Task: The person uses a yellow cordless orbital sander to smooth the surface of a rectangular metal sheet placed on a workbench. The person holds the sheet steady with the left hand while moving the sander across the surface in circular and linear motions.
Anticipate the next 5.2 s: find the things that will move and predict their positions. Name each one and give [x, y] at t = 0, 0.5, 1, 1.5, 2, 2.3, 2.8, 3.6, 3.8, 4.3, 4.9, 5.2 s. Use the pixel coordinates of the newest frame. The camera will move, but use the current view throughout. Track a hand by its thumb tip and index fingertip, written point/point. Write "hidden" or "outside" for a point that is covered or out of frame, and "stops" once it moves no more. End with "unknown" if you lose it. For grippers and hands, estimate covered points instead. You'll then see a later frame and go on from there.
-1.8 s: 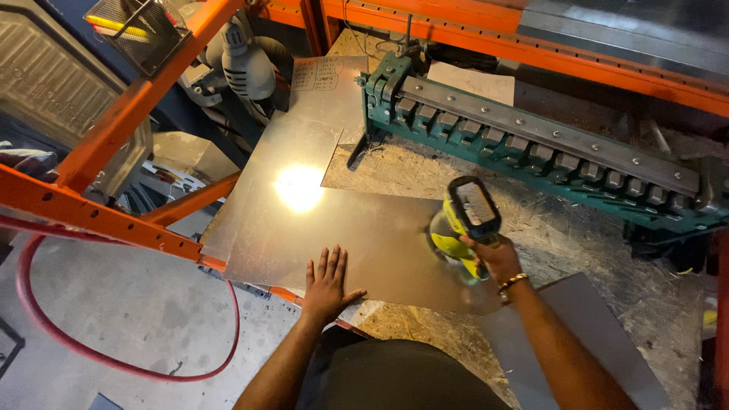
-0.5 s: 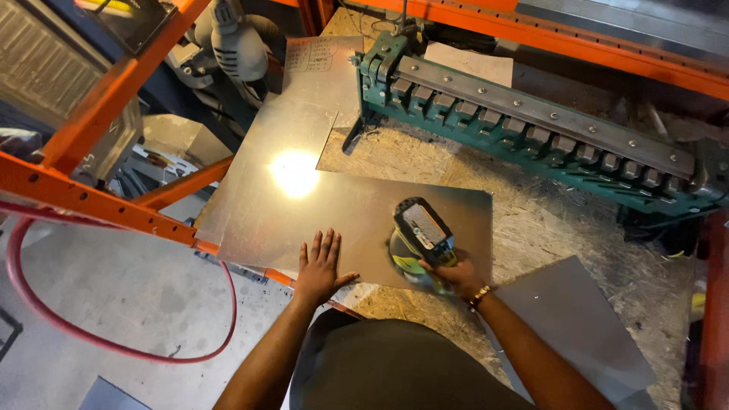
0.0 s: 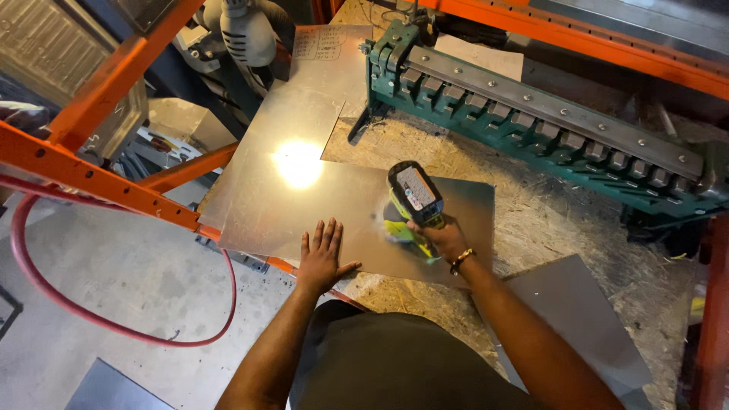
yellow cordless orbital sander: [412, 210] [443, 200] [479, 212] [458, 245] [432, 248] [424, 234] [428, 203] [473, 216] [477, 231] [452, 260] [429, 238] [440, 238]
left hand: [361, 266]/[340, 225] [361, 266]/[340, 225] [361, 264]/[340, 224] [361, 266]/[339, 225] [370, 277]/[344, 234] [375, 279]/[348, 237] [374, 277]/[349, 235] [368, 279]/[346, 236] unknown
right hand: [411, 229]/[418, 227] [438, 211]/[447, 218] [475, 224]/[484, 229] [461, 268]/[469, 269] [425, 264]/[437, 266] [425, 254]/[431, 253] [426, 218]/[437, 223] [467, 226]/[479, 236] [469, 240]/[482, 253] [450, 278]/[461, 286] [419, 254]/[432, 267] [425, 248]/[432, 263]

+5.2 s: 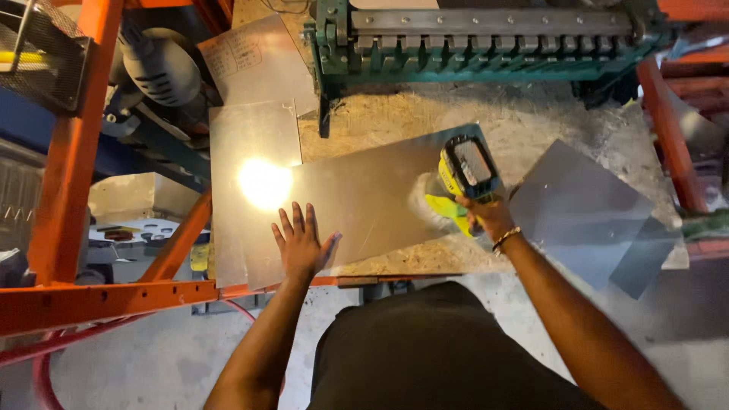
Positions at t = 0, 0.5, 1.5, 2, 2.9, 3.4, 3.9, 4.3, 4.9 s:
yellow cordless orbital sander: [461, 182] [458, 187] [454, 181] [450, 183] [468, 189] [474, 189] [478, 193] [468, 200] [426, 216]
right hand: [453, 197]/[464, 207] [451, 196]/[463, 212] [443, 189]/[455, 204] [439, 189]/[453, 203] [457, 196]/[470, 215] [463, 196]/[478, 215] [465, 200]/[478, 218] [459, 207]/[471, 226] [419, 234]/[431, 242]

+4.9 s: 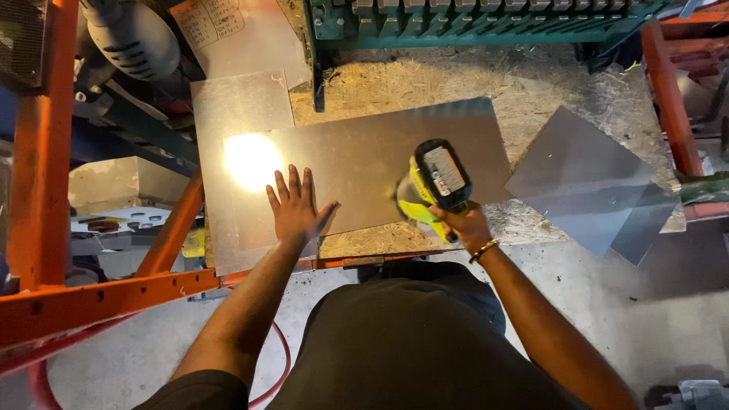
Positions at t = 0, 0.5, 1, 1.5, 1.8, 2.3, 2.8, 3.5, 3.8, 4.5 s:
yellow cordless orbital sander: [433, 188] [420, 184] [432, 171] [452, 164] [469, 168] [499, 162] [512, 158] [511, 167] [501, 177] [430, 189]
right hand: [427, 207]/[439, 215] [416, 206]/[427, 214] [426, 189]/[437, 200] [447, 179]/[457, 194] [461, 179]/[469, 194] [487, 166]/[497, 188] [503, 160]/[510, 181] [505, 173]/[513, 196] [490, 184]/[499, 209] [426, 209]/[436, 216]

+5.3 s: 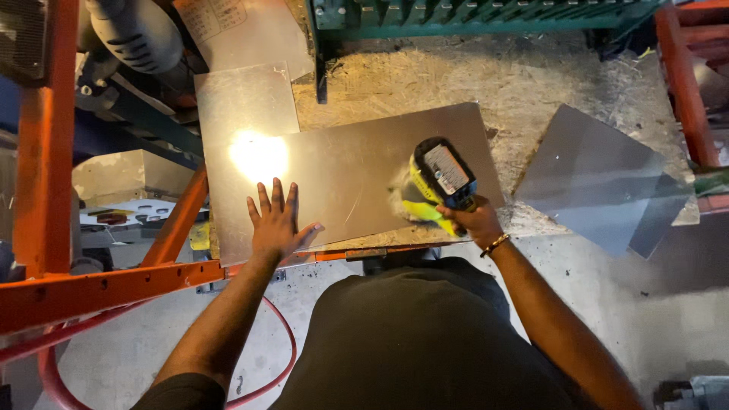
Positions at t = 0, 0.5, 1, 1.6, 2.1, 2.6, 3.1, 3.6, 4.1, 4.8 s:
yellow cordless orbital sander: [436, 184] [492, 166] [506, 152] [526, 144] [522, 116] [497, 101] [503, 103] [467, 117] [425, 146] [458, 155]
long rectangular metal sheet: [364, 181] [369, 181] [380, 166] [389, 171] [393, 173] [382, 180] [378, 178] [369, 176] [378, 171] [378, 171]
left hand: [321, 223]/[294, 185] [325, 223]/[298, 183] [364, 197]/[343, 180] [440, 199]/[426, 167] [444, 203]/[429, 171] [410, 207]/[397, 173] [355, 202]/[325, 178] [361, 197]/[331, 172] stops
right hand: [435, 207]/[447, 210] [484, 178]/[493, 194] [502, 173]/[511, 183] [514, 163]/[531, 156] [514, 132]/[529, 113] [490, 119]/[503, 101] [492, 121]/[504, 110] [456, 133]/[466, 128] [425, 167]/[438, 161] [476, 154]/[472, 165]

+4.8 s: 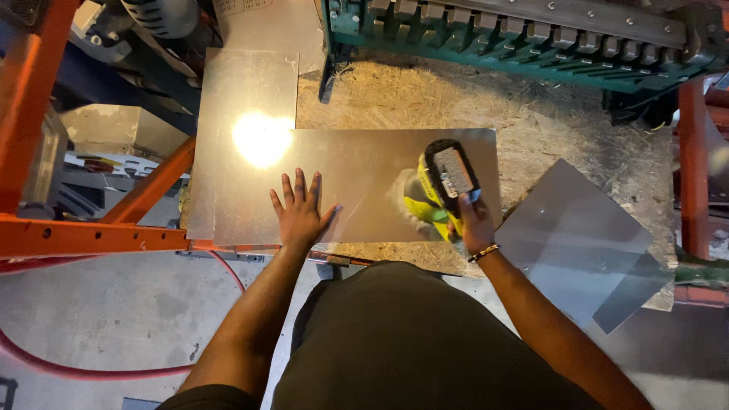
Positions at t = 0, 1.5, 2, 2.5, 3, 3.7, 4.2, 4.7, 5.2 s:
yellow cordless orbital sander: [441, 189] [449, 216] [484, 219] [475, 188] [445, 220] [482, 226] [452, 197] [440, 226] [467, 206]
long rectangular metal sheet: [361, 186] [361, 186] [362, 188] [363, 188] [361, 190] [359, 193] [358, 193] [358, 197] [358, 200]
left hand: [338, 206]/[317, 173] [336, 206]/[317, 174] [335, 208]/[317, 175] [335, 209]/[317, 176] [334, 211]/[316, 177] [331, 213]/[314, 178] [330, 213]/[313, 179] [329, 216]/[312, 181] [330, 220]/[313, 184]
right hand: [457, 192]/[453, 202] [466, 214]/[454, 229] [508, 221]/[484, 232] [497, 183]/[475, 196] [463, 219]/[457, 235] [505, 228]/[483, 238] [472, 187]/[452, 208] [464, 225]/[464, 230] [491, 203]/[469, 220]

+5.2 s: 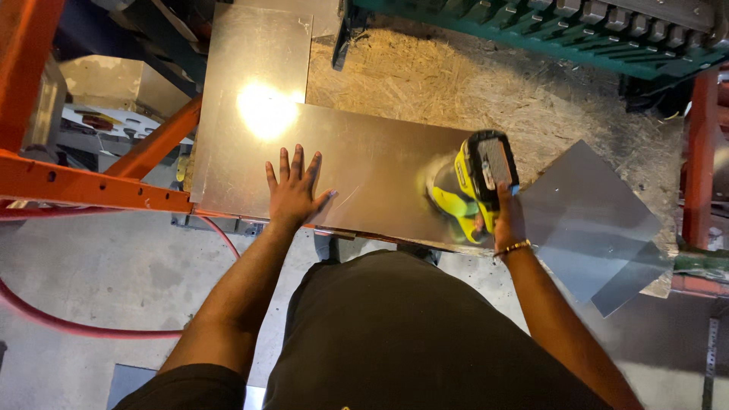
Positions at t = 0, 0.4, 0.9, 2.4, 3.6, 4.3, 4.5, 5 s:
yellow cordless orbital sander: [475, 183] [457, 166] [467, 197] [481, 199] [428, 194] [448, 155] [429, 146] [447, 174]
long rectangular metal sheet: [363, 173] [365, 173] hidden [371, 174] [369, 176] [377, 179] stops
right hand: [500, 181]/[476, 198] [479, 160]/[457, 181] [487, 197]/[475, 212] [502, 198]/[486, 212] [449, 191]/[446, 199] [459, 161]/[452, 168] [422, 160]/[431, 169] [438, 195]/[454, 188]

